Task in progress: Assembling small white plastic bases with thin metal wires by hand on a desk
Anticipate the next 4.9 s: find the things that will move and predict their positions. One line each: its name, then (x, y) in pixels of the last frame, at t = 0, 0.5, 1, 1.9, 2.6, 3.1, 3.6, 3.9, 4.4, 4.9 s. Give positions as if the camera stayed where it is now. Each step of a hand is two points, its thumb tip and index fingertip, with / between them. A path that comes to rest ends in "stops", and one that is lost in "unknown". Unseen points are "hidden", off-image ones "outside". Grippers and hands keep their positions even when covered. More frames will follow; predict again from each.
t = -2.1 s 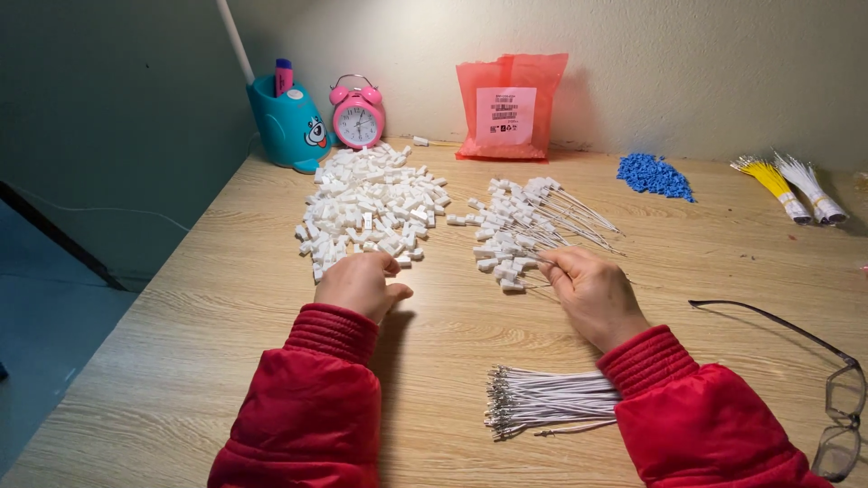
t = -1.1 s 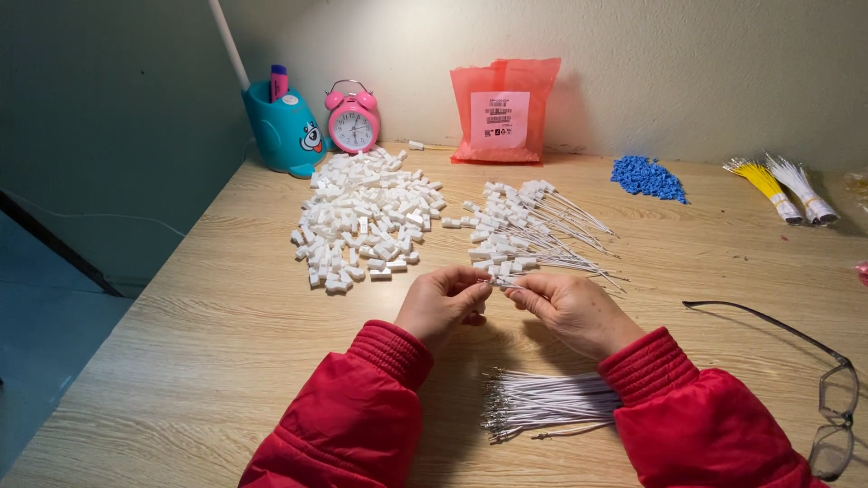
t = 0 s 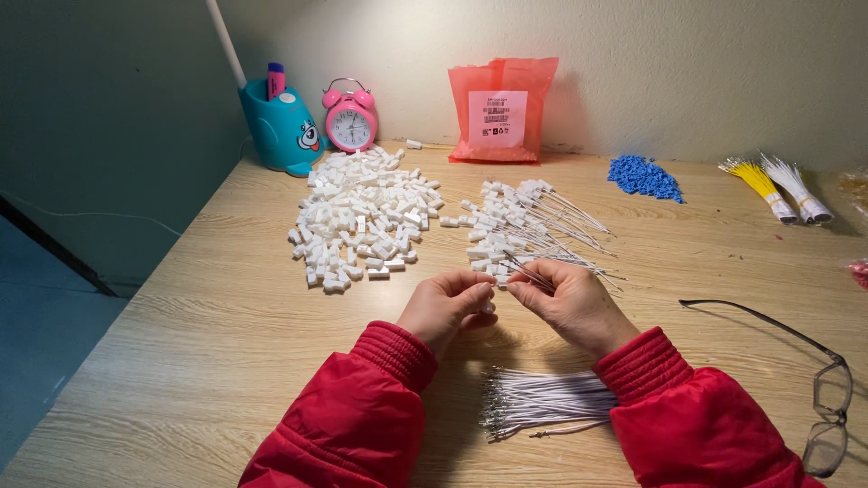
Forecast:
small white plastic base: (490, 285) (480, 283) (481, 279) (490, 290) (497, 269) (507, 283) (479, 274) (485, 278) (490, 278) (491, 283)
left hand: (494, 287)/(495, 281) (471, 266)/(475, 268) (473, 265)/(474, 271) (482, 264)/(490, 280) (497, 281)/(490, 263) (504, 278)/(510, 279) (470, 271)/(479, 265) (475, 276)/(484, 269) (480, 276)/(486, 271) (482, 279)/(487, 274)
right hand: (516, 290)/(510, 284) (517, 286)/(512, 288) (518, 281)/(514, 286) (498, 280)/(498, 280) (502, 277)/(503, 282) (509, 268)/(509, 272) (529, 281)/(522, 283) (526, 283)/(519, 283) (524, 282)/(520, 282) (517, 287)/(518, 286)

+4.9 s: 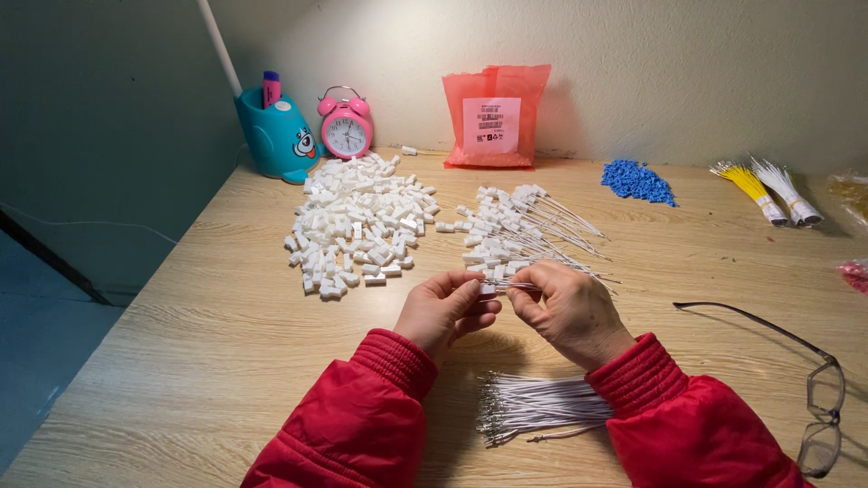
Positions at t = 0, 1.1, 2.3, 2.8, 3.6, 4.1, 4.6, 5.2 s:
small bunch of thin white wires: (521, 286) (517, 278) (517, 280) (503, 291) (516, 285) (513, 287) (510, 281) (533, 280)
small white plastic base: hidden hidden hidden (483, 311) (481, 306) (475, 292) (485, 286) (473, 274)
left hand: (478, 284)/(483, 279) (439, 264)/(442, 255) (448, 281)/(452, 269) (489, 293)/(489, 290) (484, 285)/(482, 281) (470, 272)/(475, 273) (486, 283)/(489, 276) (464, 264)/(469, 278)
right hand: (512, 291)/(514, 291) (520, 280)/(510, 280) (515, 282)/(512, 295) (503, 298)/(499, 304) (505, 293)/(502, 291) (497, 298)/(493, 294) (490, 286)/(490, 284) (518, 287)/(514, 285)

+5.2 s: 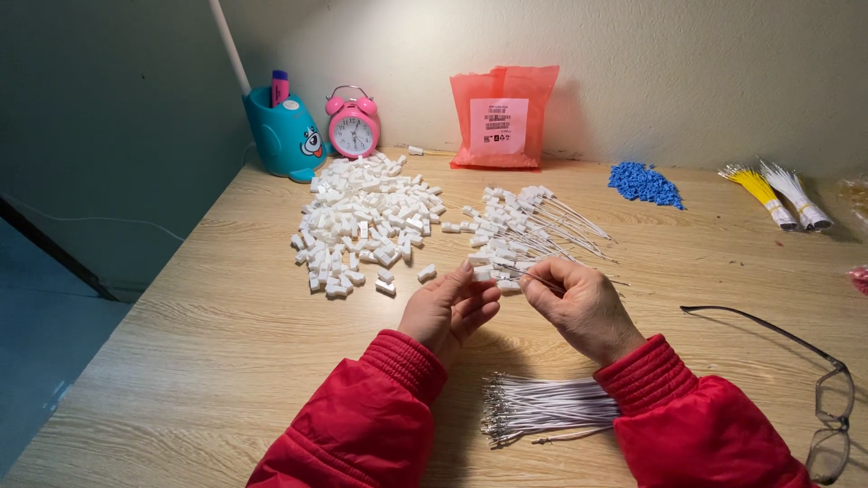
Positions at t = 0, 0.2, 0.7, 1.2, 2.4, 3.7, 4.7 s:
small bunch of thin white wires: (541, 281) (539, 283) (526, 288) (520, 287) (508, 284) (530, 283) (520, 273)
small white plastic base: (481, 274) (484, 277) (493, 286) (494, 287) hidden hidden hidden
small white plastic base: (426, 272) (426, 272) (426, 272) (426, 272) (498, 279) (481, 280) (485, 279)
left hand: (472, 264)/(476, 278) (473, 264)/(476, 279) (486, 271)/(482, 285) (488, 274)/(487, 286) (498, 281)/(496, 275) (487, 287)/(486, 267) (479, 277)/(479, 272)
right hand: (526, 287)/(522, 286) (524, 293)/(519, 291) (515, 292)/(515, 292) (509, 289)/(508, 291) (508, 284)/(495, 286) (521, 292)/(518, 294) (524, 283)/(521, 290)

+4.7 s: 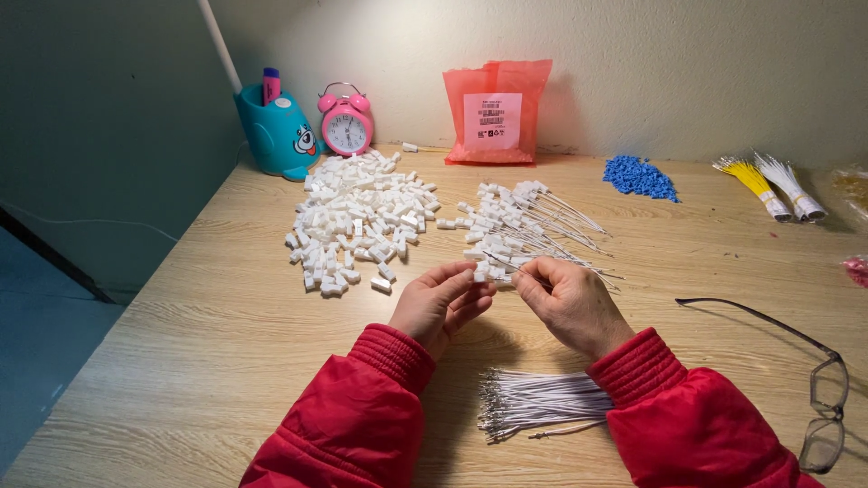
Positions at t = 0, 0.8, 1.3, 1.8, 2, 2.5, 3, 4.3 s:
small white plastic base: (381, 285) (381, 285) (381, 285) (381, 285) (381, 285) hidden hidden (474, 282)
left hand: (474, 273)/(475, 268) (473, 275)/(476, 270) (478, 279)/(480, 272) (486, 283)/(488, 279) (488, 284)/(490, 280) (422, 264)/(419, 243) (392, 270)/(387, 261) (470, 270)/(472, 264)
right hand: (519, 278)/(516, 286) (521, 277)/(518, 283) (516, 284)/(514, 289) (510, 288)/(509, 291) (507, 288)/(506, 291) (513, 270)/(505, 272) (521, 265)/(507, 260) (510, 291)/(505, 290)

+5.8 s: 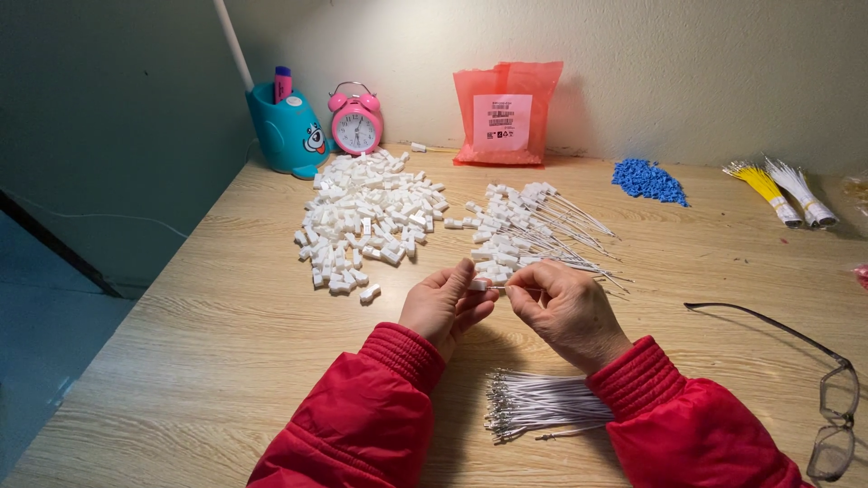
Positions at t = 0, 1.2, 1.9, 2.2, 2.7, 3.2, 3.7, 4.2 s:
thick bunch of thin white wires: hidden hidden (530, 388) (532, 387) (530, 298) (531, 283) (538, 276) (535, 274)
left hand: (472, 260)/(474, 276) (489, 268)/(492, 273) (500, 270)/(495, 247) (504, 292)/(504, 273) (486, 268)/(504, 277) (501, 289)/(501, 289) stops
right hand: (509, 288)/(509, 292) (509, 283)/(508, 285) (533, 400)/(541, 366) (532, 398)/(545, 384) (535, 306)/(538, 314) (536, 290)/(535, 300) stops

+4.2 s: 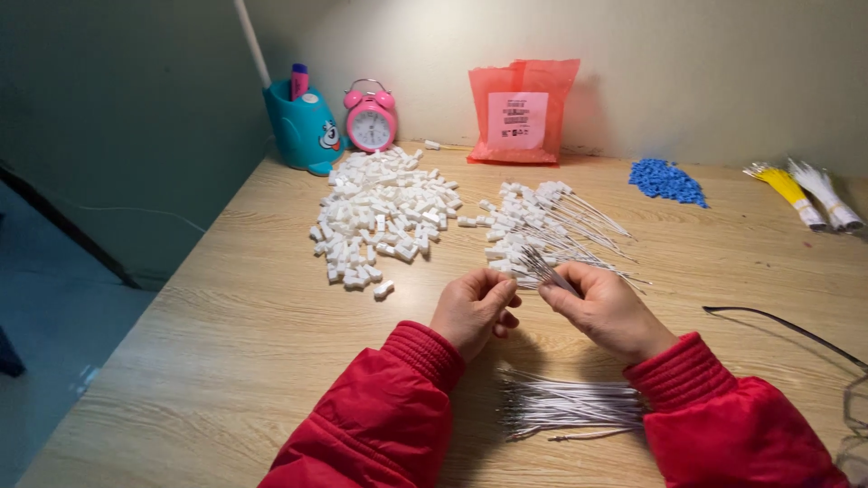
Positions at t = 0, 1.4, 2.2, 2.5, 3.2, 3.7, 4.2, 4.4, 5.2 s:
thick bunch of thin white wires: (549, 272) (553, 273) (554, 273) (553, 274) (549, 277) (544, 280) (537, 282) (537, 281) (592, 231)
small white plastic base: (384, 289) (506, 294) (506, 293) (505, 289) (508, 293) (513, 295) (514, 292) (516, 292) hidden
left hand: (515, 283)/(514, 286) (503, 292)/(511, 286) (503, 288)/(507, 284) (500, 283)/(505, 281) (504, 286)/(507, 284) (511, 290)/(512, 287) (508, 287)/(509, 284) (512, 287)/(513, 285) (497, 250)/(501, 238)
right hand: (545, 292)/(544, 296) (542, 293)/(543, 296) (550, 292)/(546, 293) (548, 287)/(549, 295) (544, 288)/(546, 295) (539, 293)/(538, 296) (532, 296)/(533, 297) (530, 294)/(532, 296) (590, 236)/(585, 253)

